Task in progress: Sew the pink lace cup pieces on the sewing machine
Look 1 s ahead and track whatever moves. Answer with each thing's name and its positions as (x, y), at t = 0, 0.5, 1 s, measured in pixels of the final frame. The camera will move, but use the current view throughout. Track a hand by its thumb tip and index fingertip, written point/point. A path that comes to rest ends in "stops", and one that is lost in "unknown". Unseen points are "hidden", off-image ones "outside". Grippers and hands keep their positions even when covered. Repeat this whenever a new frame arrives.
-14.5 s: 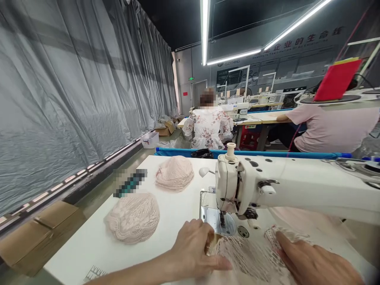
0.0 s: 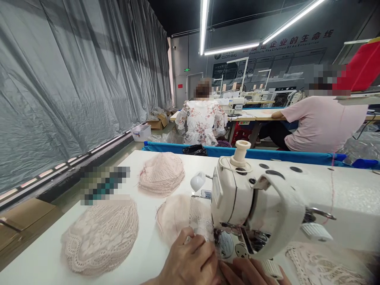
pink lace cup piece with sheer lining: (185, 219) (183, 212) (183, 219)
left hand: (222, 261)/(214, 255) (214, 251)/(213, 237) (160, 235)/(159, 245)

